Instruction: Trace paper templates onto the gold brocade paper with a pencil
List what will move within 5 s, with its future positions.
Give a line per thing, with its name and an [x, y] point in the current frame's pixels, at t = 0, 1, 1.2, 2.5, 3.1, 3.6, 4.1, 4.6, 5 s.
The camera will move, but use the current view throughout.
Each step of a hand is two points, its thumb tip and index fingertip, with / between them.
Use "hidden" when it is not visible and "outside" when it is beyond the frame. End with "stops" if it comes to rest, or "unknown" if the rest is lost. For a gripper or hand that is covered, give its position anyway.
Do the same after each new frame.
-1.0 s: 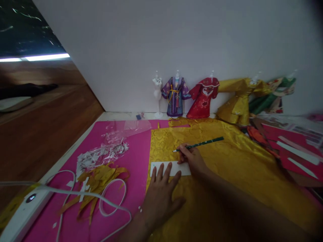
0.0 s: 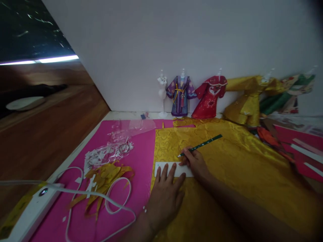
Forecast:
dark green pencil: [200, 146] [190, 140] [178, 143] [167, 145] [171, 144] [176, 145] [181, 144] [186, 143] [191, 143]
right hand: [183, 148]/[182, 154] [174, 146]/[178, 147] [165, 154]/[169, 153] [158, 157]/[160, 157] [164, 157]/[165, 156] [171, 157]/[171, 155] [176, 156]/[176, 154] [180, 156]/[180, 155] [185, 156]/[186, 155]

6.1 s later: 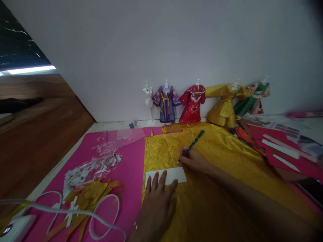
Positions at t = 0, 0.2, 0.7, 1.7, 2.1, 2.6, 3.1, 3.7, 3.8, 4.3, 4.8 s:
dark green pencil: [191, 147] [197, 184] [193, 197] [198, 189] [172, 154] [160, 155] [164, 154] [179, 151] [181, 150] [186, 150] [188, 150]
left hand: [172, 198]/[177, 181] [172, 199]/[177, 181] [172, 199]/[177, 180] [187, 205]/[178, 175] [189, 206]/[177, 176] [186, 209]/[178, 178] [187, 206]/[179, 177] [187, 204]/[178, 179] stops
right hand: [180, 156]/[180, 158] [185, 168]/[180, 169] [184, 183]/[179, 183] [185, 176]/[182, 179] [158, 161]/[160, 167] [152, 165]/[153, 163] [159, 164]/[159, 163] [173, 161]/[174, 160] [175, 161]/[176, 160] [180, 161]/[181, 159] [183, 161]/[184, 159]

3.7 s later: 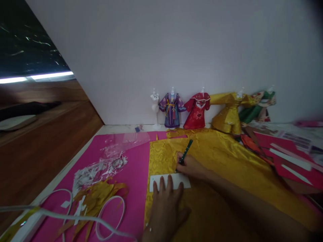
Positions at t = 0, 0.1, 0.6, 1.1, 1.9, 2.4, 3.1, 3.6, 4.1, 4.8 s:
dark green pencil: [184, 156] [186, 156] [191, 156] [193, 155] [193, 155] [194, 155] [200, 153] [208, 199] [212, 206] [219, 183]
left hand: [192, 211]/[183, 184] [192, 210]/[182, 184] [191, 209]/[182, 184] [191, 208]/[182, 184] [191, 208]/[182, 184] [186, 206]/[182, 184] [191, 208]/[182, 184] [192, 209]/[182, 184] [192, 208]/[182, 180] [191, 203]/[183, 178]
right hand: [178, 166]/[179, 165] [179, 166]/[181, 164] [184, 166]/[186, 164] [188, 166]/[189, 164] [188, 165]/[190, 163] [188, 165]/[190, 163] [190, 161]/[191, 162] [192, 188]/[187, 191] [192, 188]/[190, 192] [197, 175]/[191, 176]

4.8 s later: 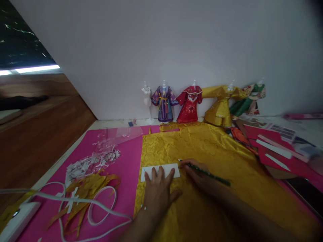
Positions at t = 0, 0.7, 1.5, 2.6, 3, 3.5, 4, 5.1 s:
dark green pencil: [204, 172] [200, 160] [200, 160] [195, 185] [199, 202] [203, 186] [198, 159] [198, 163]
right hand: [185, 166]/[180, 166] [182, 160]/[187, 164] [182, 161]/[187, 164] [182, 168]/[177, 169] [185, 183]/[179, 183] [185, 171]/[180, 173] [184, 163]/[185, 164] [184, 170]/[186, 171]

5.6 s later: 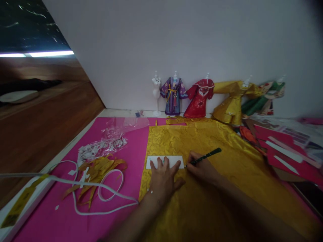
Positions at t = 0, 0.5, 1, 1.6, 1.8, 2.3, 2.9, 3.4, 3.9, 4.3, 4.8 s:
dark green pencil: [203, 158] [202, 157] [199, 165] [196, 164] [196, 164] [196, 162] [149, 144] [149, 148] [146, 149] [146, 145] [145, 141]
left hand: [184, 181]/[179, 161] [185, 181]/[179, 161] [185, 181]/[179, 162] [189, 186]/[174, 162] [188, 191]/[173, 163] unknown
right hand: [189, 164]/[191, 165] [189, 165]/[191, 166] [183, 155]/[179, 156] [183, 160]/[179, 159] [182, 160]/[179, 159] [182, 159]/[178, 159] [146, 160]/[146, 159] [147, 165]/[147, 163] [146, 164]/[147, 162] [146, 159]/[147, 157] [146, 156]/[146, 154]

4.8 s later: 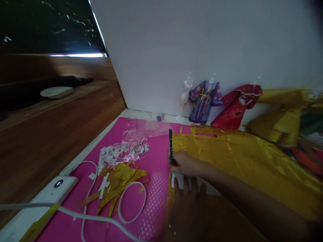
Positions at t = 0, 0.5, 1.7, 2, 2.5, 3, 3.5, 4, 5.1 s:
dark green pencil: [171, 151] [171, 148] [183, 141] [216, 188] [217, 193] [215, 193] [215, 193] [216, 193] [225, 211]
left hand: [213, 220]/[204, 184] [204, 209]/[202, 187] [208, 215]/[202, 187] [224, 229]/[203, 182] [219, 230]/[203, 181] [196, 193]/[193, 189] [188, 185]/[193, 180] [175, 179]/[196, 182] [177, 181]/[196, 182]
right hand: [171, 168]/[173, 167] [170, 165]/[169, 164] [175, 154]/[174, 155] [204, 172]/[202, 173] [210, 185]/[208, 181] [210, 186]/[205, 179] [210, 186]/[205, 180] [211, 186]/[205, 179] [201, 201]/[199, 201]

